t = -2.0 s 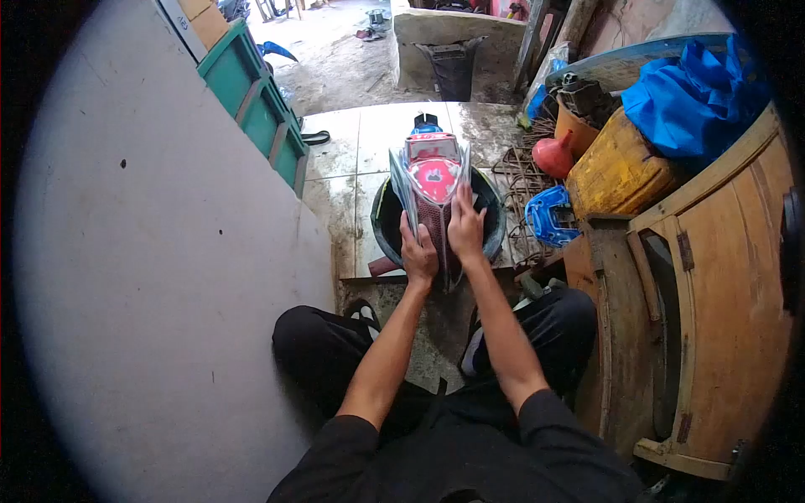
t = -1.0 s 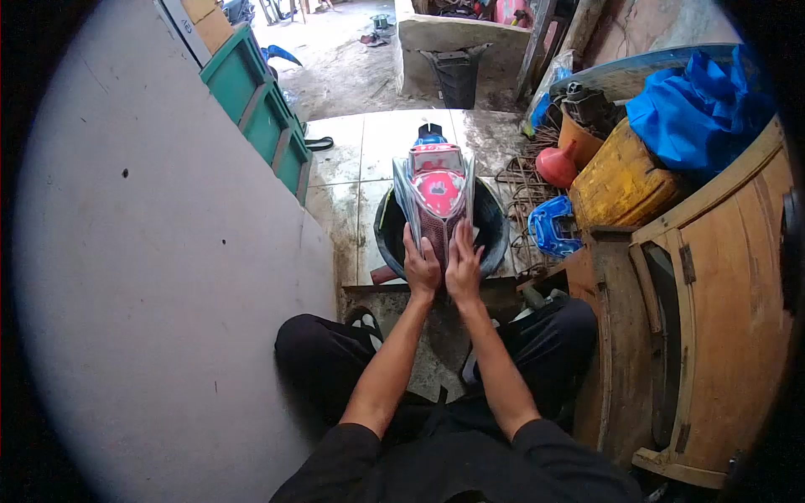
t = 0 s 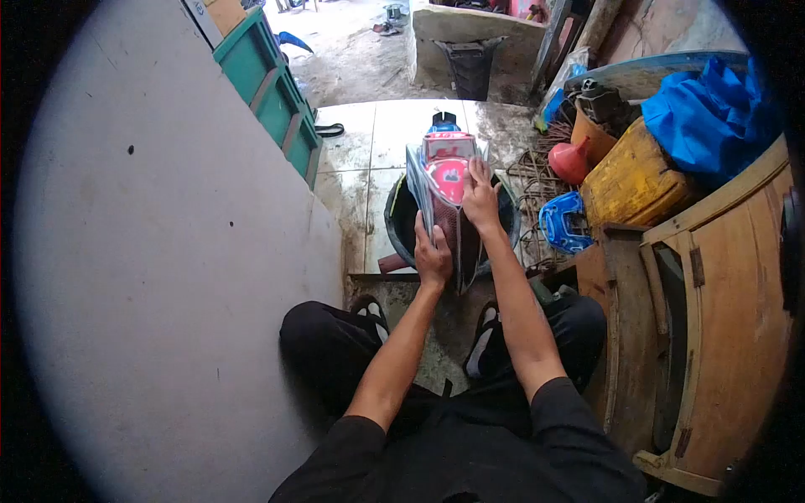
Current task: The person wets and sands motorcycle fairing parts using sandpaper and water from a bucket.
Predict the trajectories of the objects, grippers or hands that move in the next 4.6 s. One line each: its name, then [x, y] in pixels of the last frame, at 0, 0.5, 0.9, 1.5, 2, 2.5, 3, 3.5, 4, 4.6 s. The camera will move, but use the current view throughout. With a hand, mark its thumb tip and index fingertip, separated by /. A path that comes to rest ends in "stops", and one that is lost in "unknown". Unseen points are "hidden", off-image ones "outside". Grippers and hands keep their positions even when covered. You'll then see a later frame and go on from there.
small piece of sandpaper: hidden hidden hidden hidden hidden hidden [488, 204] [484, 232] [484, 208] [484, 225]
right hand: [465, 171]/[472, 156] [457, 227]/[466, 206] [458, 237]/[465, 214] [458, 213]/[463, 193] [466, 181]/[471, 166] [471, 184]/[477, 168] [468, 203]/[472, 185] [464, 236]/[471, 214] [461, 210]/[467, 189] [463, 233]/[472, 211]

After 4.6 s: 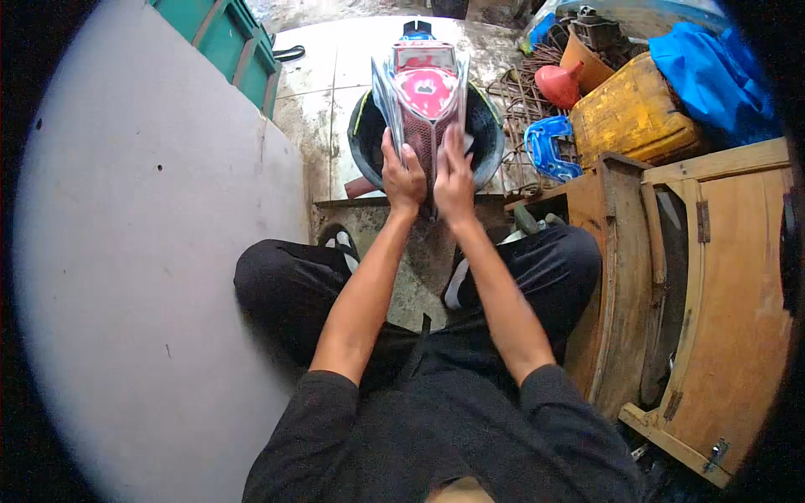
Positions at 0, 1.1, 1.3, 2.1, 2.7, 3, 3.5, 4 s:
small piece of sandpaper: [464, 142] [459, 88] [450, 101] [449, 121] [446, 109] [444, 78] [443, 95] [443, 111]
right hand: [440, 150]/[451, 126] [429, 86]/[432, 67] [421, 111]/[420, 90] [421, 133]/[424, 108] [417, 119]/[420, 97] [412, 86]/[413, 69] [414, 104]/[413, 86] [422, 120]/[416, 108]

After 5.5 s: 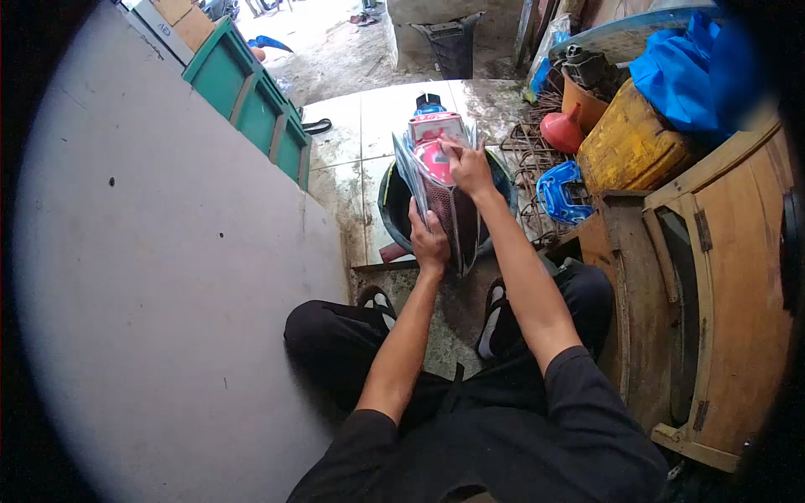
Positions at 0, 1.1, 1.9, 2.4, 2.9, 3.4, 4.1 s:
small piece of sandpaper: [460, 146] [480, 179] [483, 169] [485, 185] [479, 211] [474, 194] [476, 205]
right hand: [444, 149]/[437, 141] [458, 187]/[461, 165] [461, 165]/[468, 147] [464, 183]/[469, 163] [455, 218]/[460, 194] [446, 207]/[449, 183] [450, 213]/[458, 188]

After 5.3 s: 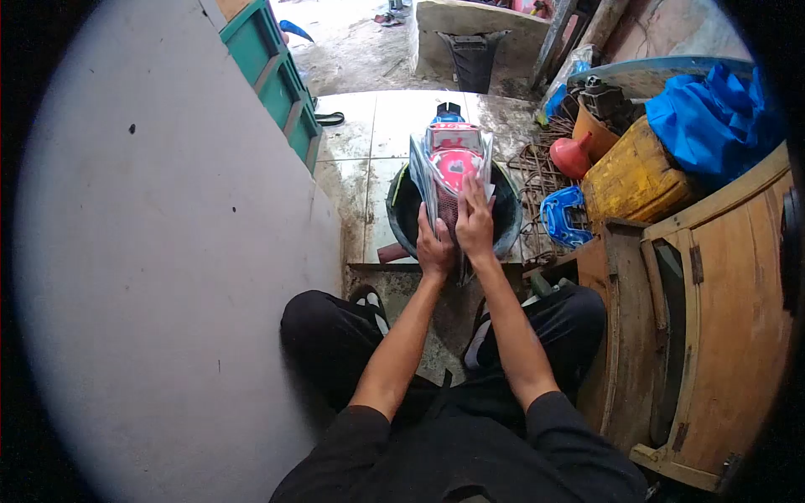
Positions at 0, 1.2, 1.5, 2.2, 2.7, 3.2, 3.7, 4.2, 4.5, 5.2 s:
small piece of sandpaper: [487, 191] [489, 173] [486, 200] [486, 204] [488, 225] [474, 179] [474, 182] [476, 213] [476, 169] [475, 169]
right hand: [459, 196]/[464, 176] [462, 172]/[467, 156] [456, 199]/[464, 179] [459, 200]/[471, 180] [466, 228]/[475, 205] [442, 190]/[449, 169] [447, 192]/[450, 169] [443, 230]/[454, 201] [445, 182]/[453, 159] [442, 184]/[453, 159]

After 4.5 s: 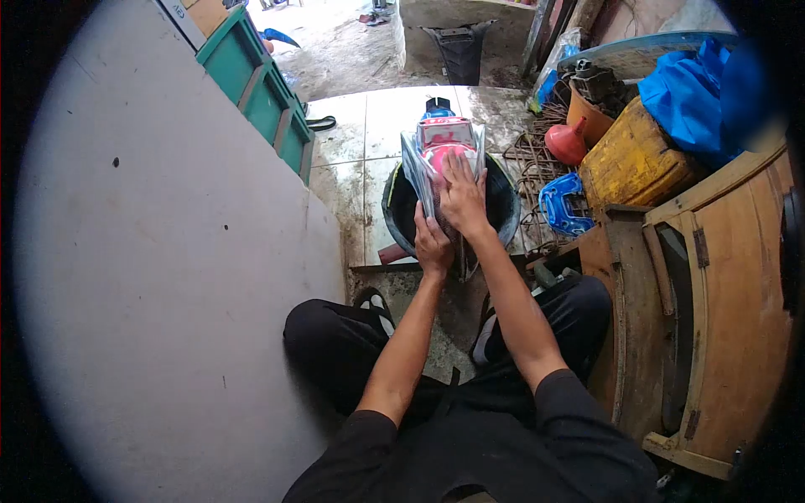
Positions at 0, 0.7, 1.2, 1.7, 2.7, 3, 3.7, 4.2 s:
small piece of sandpaper: [469, 163] [468, 164] [463, 187] [470, 210] [465, 209] [463, 209] [471, 209] [477, 210]
right hand: [438, 179]/[445, 156] [435, 182]/[445, 156] [432, 205]/[443, 176] [434, 230]/[450, 202] [427, 181]/[442, 159] [428, 227]/[442, 200] [444, 224]/[455, 198] [455, 222]/[461, 197]

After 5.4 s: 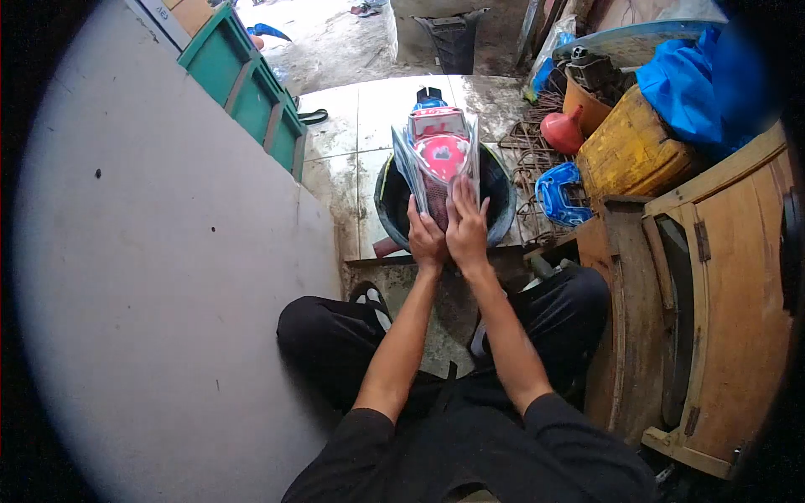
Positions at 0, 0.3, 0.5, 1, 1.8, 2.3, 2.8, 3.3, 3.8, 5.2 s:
small piece of sandpaper: [469, 187] [465, 158] [464, 159] [465, 161] [467, 160] [470, 160] hidden hidden hidden hidden
left hand: [425, 213]/[413, 197] [425, 213]/[412, 198] [425, 212]/[411, 196] [425, 213]/[412, 196] [425, 212]/[412, 194] [425, 212]/[413, 196] [441, 211]/[424, 191] [440, 213]/[417, 196] [424, 212]/[411, 194] [425, 213]/[412, 196]
right hand: [451, 202]/[455, 179] [449, 163]/[452, 143] [445, 169]/[450, 147] [445, 174]/[452, 151] [446, 171]/[453, 149] [454, 161]/[468, 145] [428, 193]/[453, 170] [427, 201]/[452, 181] [451, 148]/[467, 136] [459, 161]/[469, 148]

